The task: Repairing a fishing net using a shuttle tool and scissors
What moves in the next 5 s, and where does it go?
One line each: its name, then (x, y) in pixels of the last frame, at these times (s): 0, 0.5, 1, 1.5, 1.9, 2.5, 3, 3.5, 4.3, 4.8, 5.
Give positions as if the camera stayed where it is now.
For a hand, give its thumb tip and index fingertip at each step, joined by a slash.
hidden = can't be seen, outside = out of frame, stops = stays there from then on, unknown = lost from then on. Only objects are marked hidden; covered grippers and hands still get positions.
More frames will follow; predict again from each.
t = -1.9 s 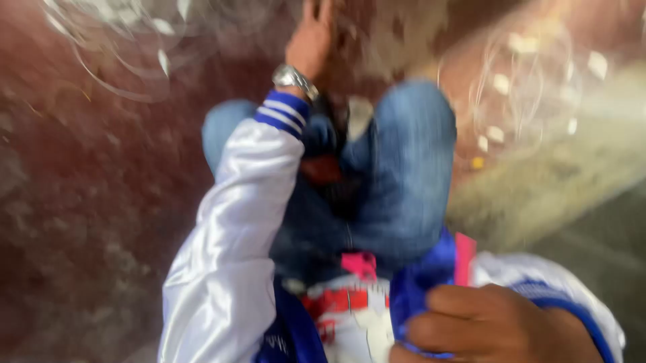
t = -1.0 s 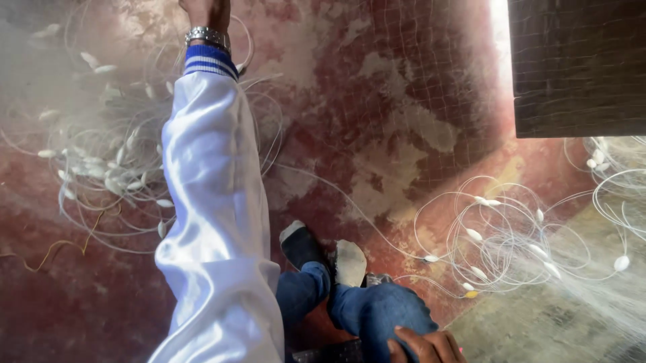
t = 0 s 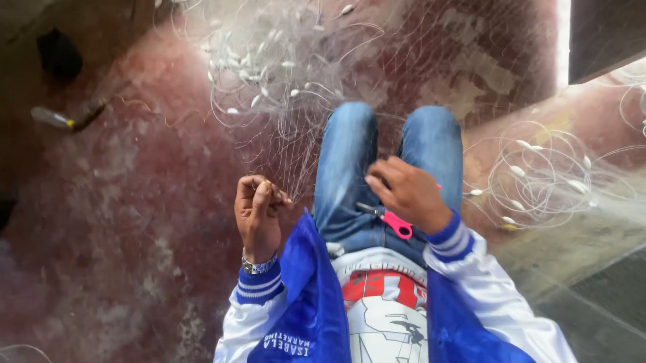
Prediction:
clear fishing net with white floats: (283, 91) (260, 130) (244, 127) (241, 134) (230, 135) (231, 145) (214, 184) (227, 169) (222, 161) (236, 131) (247, 109)
pink-handled scissors: (390, 219) (390, 219) (390, 219) (363, 224) (335, 234) (375, 244) (362, 268) (359, 262) (311, 226) (376, 154) (395, 149)
pink netting shuttle: (438, 188) (430, 199) (422, 210) (415, 219) (422, 229) (433, 247) (415, 267) (403, 260) (356, 208) hidden hidden
left hand: (262, 185)/(264, 185) (260, 218)/(256, 210) (254, 206)/(251, 201) (237, 230)/(232, 223) (237, 245)/(234, 239) (215, 248)/(223, 248) (214, 235)/(213, 230) (198, 235)/(186, 228) (178, 255)/(168, 245) (188, 184)/(184, 180) (194, 155)/(190, 153)
right hand: (369, 180)/(369, 174) (438, 242)/(438, 238) (418, 202)/(427, 194) (362, 230)/(358, 221) (321, 237)/(312, 216) (364, 246)/(371, 234) (347, 264)/(352, 249) (346, 262)/(348, 248) (300, 228)/(300, 214) (358, 151)/(363, 150) (375, 145)/(379, 143)

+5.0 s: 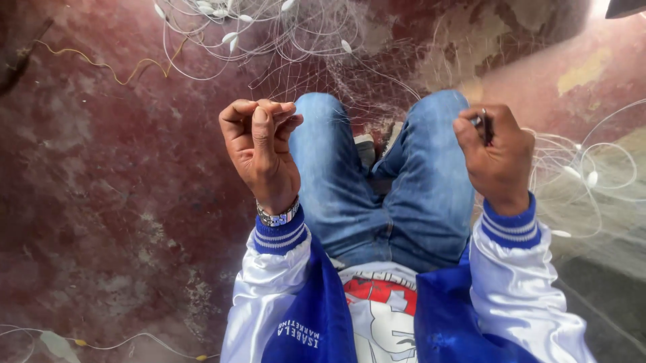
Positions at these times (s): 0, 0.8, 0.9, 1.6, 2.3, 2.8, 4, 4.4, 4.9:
clear fishing net with white floats: (318, 55) (432, 122) (451, 138) (365, 184) (367, 206) (317, 242) (291, 206) (295, 212) (363, 216)
pink-handled scissors: (486, 126) (494, 247) (498, 279) (477, 322) (482, 330) (431, 340) (400, 291) (406, 277) (423, 320)
left hand: (259, 112)/(253, 109) (394, 148)/(396, 124) (428, 147)/(438, 122) (361, 241)/(372, 229) (330, 246)/(344, 237) (215, 299)/(231, 302) (282, 257)/(281, 238) (270, 262)/(276, 255) (252, 236)/(250, 227)
right hand: (462, 119)/(467, 117) (473, 224)/(479, 220) (475, 248)/(481, 245) (458, 283)/(462, 278) (459, 287)/(464, 284) (415, 291)/(419, 286) (398, 264)/(391, 258) (400, 260)/(402, 249) (416, 305)/(409, 296)

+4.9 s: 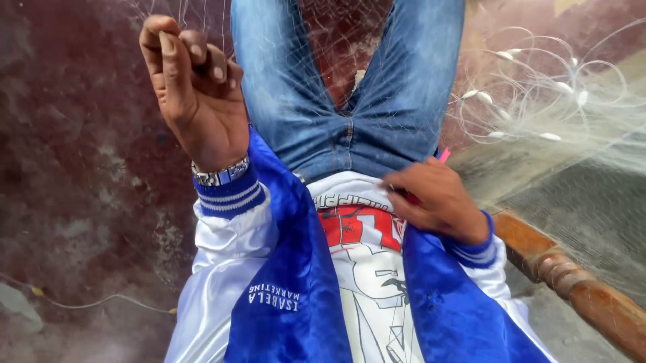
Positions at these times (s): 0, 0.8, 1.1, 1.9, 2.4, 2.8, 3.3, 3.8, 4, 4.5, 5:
clear fishing net with white floats: (328, 35) (332, 53) (327, 60) (331, 60) (320, 33) (277, 13) (219, 1) outside outside (225, 18) (248, 28)
pink-handled scissors: (404, 194) (365, 151) (372, 156) (372, 156) (356, 147) (359, 158) (385, 184) (388, 167) (367, 169) (270, 216) (293, 202)
pink netting shuttle: (444, 156) (422, 142) (397, 140) (373, 142) (365, 147) stops
left hand: (170, 42)/(168, 32) (157, 39)/(152, 27) (167, 43)/(161, 34) (163, 44)/(163, 43) (154, 39)/(155, 30) (121, 47)/(123, 34) (54, 9)/outside (183, 58)/(187, 41) (207, 93)/(209, 78) (235, 113)/(231, 97) (288, 122)/(258, 113)
right hand: (395, 195)/(388, 187) (360, 157)/(355, 146) (377, 149)/(367, 121) (384, 140)/(387, 139) (363, 147)/(369, 141) (375, 170)/(374, 152) (402, 180)/(388, 167) (404, 153)/(388, 141) (376, 157)/(365, 141) (336, 157)/(322, 134) (336, 147)/(333, 137)

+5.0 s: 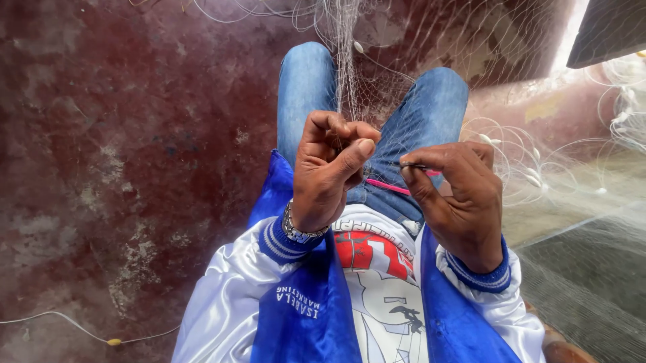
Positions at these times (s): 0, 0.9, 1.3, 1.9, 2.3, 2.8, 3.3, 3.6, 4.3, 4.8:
clear fishing net with white floats: (363, 71) (363, 74) (363, 76) (359, 79) (354, 81) (355, 81) (363, 87) (380, 91) (395, 87) (355, 88)
pink-handled scissors: (429, 171) (414, 180) (452, 178) (413, 197) (406, 196) (408, 198) (394, 248) (395, 255) (404, 259) (403, 243)
left hand: (368, 141)/(344, 130) (379, 154)/(358, 141) (368, 147)/(347, 136) (366, 143)/(345, 134) (368, 142)/(347, 134) (366, 142)/(345, 134) (333, 113)/(313, 108) (329, 109)/(309, 106) (316, 105)/(296, 103) (318, 115)/(297, 112)
right hand: (404, 166)/(403, 158) (398, 166)/(395, 153) (441, 163)/(440, 160) (403, 182)/(404, 171) (403, 180)/(401, 169) (412, 175)/(405, 167) (404, 227)/(398, 227) (382, 264)/(375, 251) (404, 273)/(389, 249) (408, 253)/(401, 228)

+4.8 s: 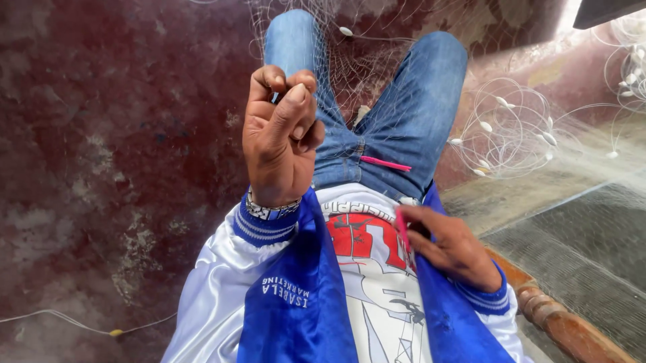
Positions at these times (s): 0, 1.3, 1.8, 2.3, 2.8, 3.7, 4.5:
pink-handled scissors: (402, 228) (395, 158) (440, 137) (427, 144) (424, 141) (440, 140) (427, 119)
left hand: (303, 93)/(280, 91) (314, 103)/(289, 99) stops
right hand: (407, 236)/(399, 211) (406, 194)/(394, 160) (443, 178)/(442, 137) (431, 183)/(429, 142) (429, 180)/(428, 141) (448, 179)/(444, 140) (434, 160)/(436, 122)

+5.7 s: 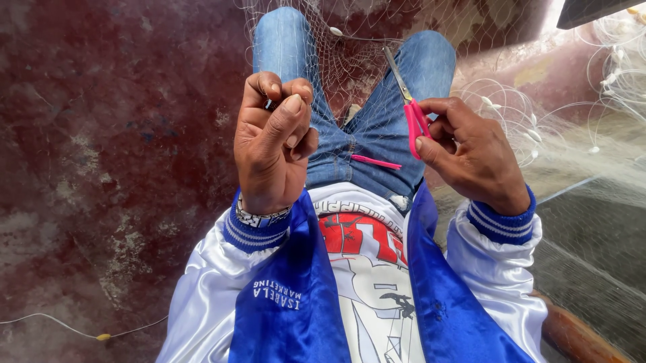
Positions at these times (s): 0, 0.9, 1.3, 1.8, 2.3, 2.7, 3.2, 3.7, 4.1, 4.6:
clear fishing net with white floats: (341, 61) (339, 61) (338, 62) (341, 62) (364, 63) (370, 72) (360, 75) (358, 75) (343, 56) (291, 39)
pink-handled scissors: (410, 105) (423, 107) (427, 114) (433, 117) (508, 155) (465, 214) (390, 183) (382, 176) (379, 172) (379, 172)
left hand: (297, 102)/(273, 96) (295, 104)/(271, 99) (294, 103)/(272, 97) (295, 103)/(271, 97) (288, 101)/(264, 97) (292, 93)/(269, 90) (304, 76)/(285, 75) (307, 76)/(290, 75) (303, 78)/(286, 74) (307, 93)/(289, 89)
right hand: (418, 143)/(419, 109) (443, 144)/(419, 116) (450, 145)/(421, 123) (453, 150)/(429, 124) (521, 189)/(502, 147) (473, 218)/(463, 181) (405, 194)/(398, 177) (395, 185)/(390, 168) (383, 169)/(381, 155) (402, 172)/(399, 169)

